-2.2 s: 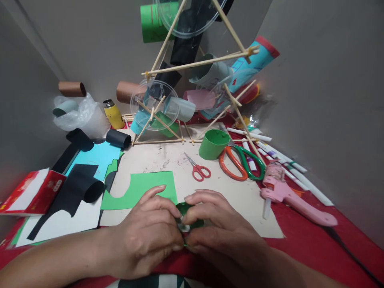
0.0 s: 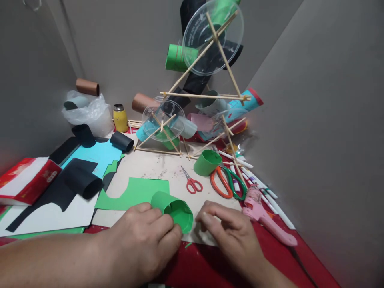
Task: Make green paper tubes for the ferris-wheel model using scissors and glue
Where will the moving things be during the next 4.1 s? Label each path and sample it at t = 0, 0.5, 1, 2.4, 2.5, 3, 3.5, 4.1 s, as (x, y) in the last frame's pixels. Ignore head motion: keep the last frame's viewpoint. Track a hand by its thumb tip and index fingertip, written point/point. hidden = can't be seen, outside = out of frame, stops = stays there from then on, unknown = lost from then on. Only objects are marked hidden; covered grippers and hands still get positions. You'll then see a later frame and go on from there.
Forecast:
long green paper tube: (172, 211) (176, 220) (178, 201) (177, 195) (178, 198) (183, 218) (198, 184) (171, 182)
left hand: (177, 237)/(181, 234) (174, 253)/(178, 252) (168, 187)/(162, 197) (163, 181)/(160, 188) (164, 183)/(159, 192) (162, 177)/(165, 183) (165, 196)/(167, 181) (168, 190)/(166, 203)
right hand: (200, 210)/(200, 228) (194, 218)/(207, 244) (208, 210)/(203, 222) (212, 202)/(208, 202) (201, 205)/(203, 213) (202, 209)/(223, 228) (206, 189)/(209, 208) (207, 192)/(204, 203)

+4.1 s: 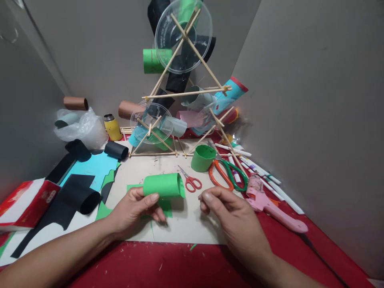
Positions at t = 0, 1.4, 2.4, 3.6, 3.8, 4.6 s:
long green paper tube: (163, 186) (169, 202) (170, 198) (174, 201) (172, 199) (172, 199)
left hand: (160, 196)/(162, 209) (172, 209)/(178, 221) (172, 209)/(172, 229) (173, 211)/(170, 230) (171, 203)/(167, 228) (167, 201)/(166, 226)
right hand: (199, 192)/(198, 203) (184, 204)/(187, 211) (189, 204)/(191, 213) (189, 199)/(191, 209) (190, 198)/(187, 205) (187, 204)/(189, 211)

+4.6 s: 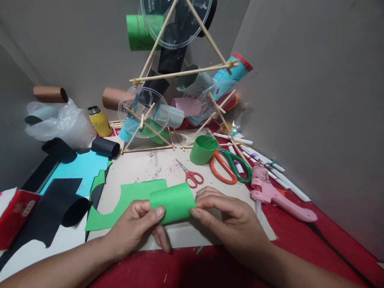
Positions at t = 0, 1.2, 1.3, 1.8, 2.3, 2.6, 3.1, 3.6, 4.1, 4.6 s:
left hand: (167, 207)/(167, 235) (161, 200)/(164, 222) (160, 198)/(162, 217) (167, 207)/(167, 233) (177, 233)/(176, 234) (170, 209)/(170, 235) (173, 218)/(171, 236) (165, 206)/(156, 232) (171, 216)/(152, 239) (167, 208)/(151, 241)
right hand: (191, 209)/(194, 217) (192, 208)/(191, 209) (190, 212)/(188, 210) (195, 200)/(202, 219) (193, 203)/(202, 218) (196, 196)/(192, 206) (191, 205)/(199, 220) (187, 211)/(191, 225) (187, 210)/(195, 229) (187, 208)/(195, 226)

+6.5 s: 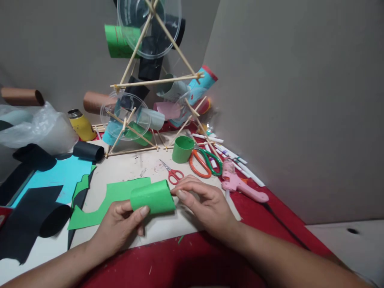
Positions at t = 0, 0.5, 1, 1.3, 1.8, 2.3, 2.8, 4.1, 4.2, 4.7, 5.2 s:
long green paper tube: (152, 198) (149, 194) (144, 189) (125, 176) (118, 166) (155, 203) (173, 211) (164, 209) (160, 205) (156, 202) (158, 204)
pink hot glue gun: (238, 183) (235, 184) (275, 176) (280, 194) (210, 170) (207, 185) (197, 185) (199, 189) (208, 187) (201, 215) (193, 226)
left hand: (150, 209)/(142, 232) (145, 204)/(142, 217) (139, 203)/(142, 210) (121, 187)/(127, 195) (111, 172)/(115, 175) (141, 189)/(139, 200) (139, 195)/(140, 189) (177, 238)/(170, 198) (175, 233)/(166, 194) (169, 220)/(159, 189) (165, 218)/(160, 191)
right hand: (176, 190)/(173, 198) (243, 184)/(240, 173) (262, 187)/(252, 182) (276, 196)/(254, 192) (190, 184)/(190, 195) (184, 195)/(186, 193) (185, 194)/(176, 186) (180, 198)/(170, 187) (185, 195)/(174, 180) (191, 227)/(192, 228) (191, 230)/(197, 237)

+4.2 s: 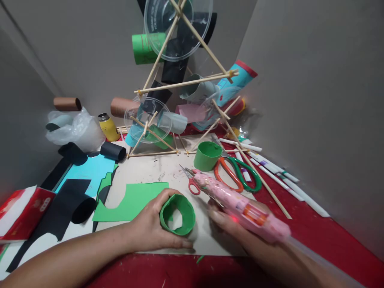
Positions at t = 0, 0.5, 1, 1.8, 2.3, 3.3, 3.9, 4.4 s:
pink hot glue gun: (237, 205) (225, 237) (213, 247) (215, 244) (218, 242) hidden (218, 232) (219, 230)
left hand: (193, 249)/(184, 203) (186, 233)/(177, 196) (182, 229)/(177, 198) (183, 230)/(178, 200) (183, 228)/(177, 200) (182, 232)/(178, 199) stops
right hand: (207, 209)/(194, 190) (212, 248)/(214, 250) (212, 251)/(219, 261) (212, 246)/(218, 256) (209, 235)/(225, 255) unknown

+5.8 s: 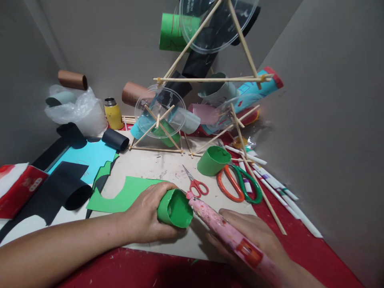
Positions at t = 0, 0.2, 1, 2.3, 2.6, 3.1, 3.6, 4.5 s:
long green paper tube: (175, 208) (175, 208) (174, 205) (171, 200) (171, 199) (169, 197) (168, 195) (166, 193)
pink hot glue gun: (228, 233) (228, 233) (229, 231) (231, 232) (232, 232) (232, 233) (233, 234) (236, 237)
left hand: (181, 230)/(181, 195) (181, 229)/(180, 194) (179, 225)/(179, 191) (178, 216)/(175, 187) (177, 214)/(174, 185) (177, 212)/(172, 183) (177, 210)/(170, 180) (173, 206)/(167, 177)
right hand: (208, 222)/(230, 247) (209, 221)/(231, 245) (211, 221)/(227, 245) (211, 221)/(230, 244) (212, 221)/(227, 243) (212, 222)/(228, 243) (211, 225)/(228, 244) (215, 229)/(233, 250)

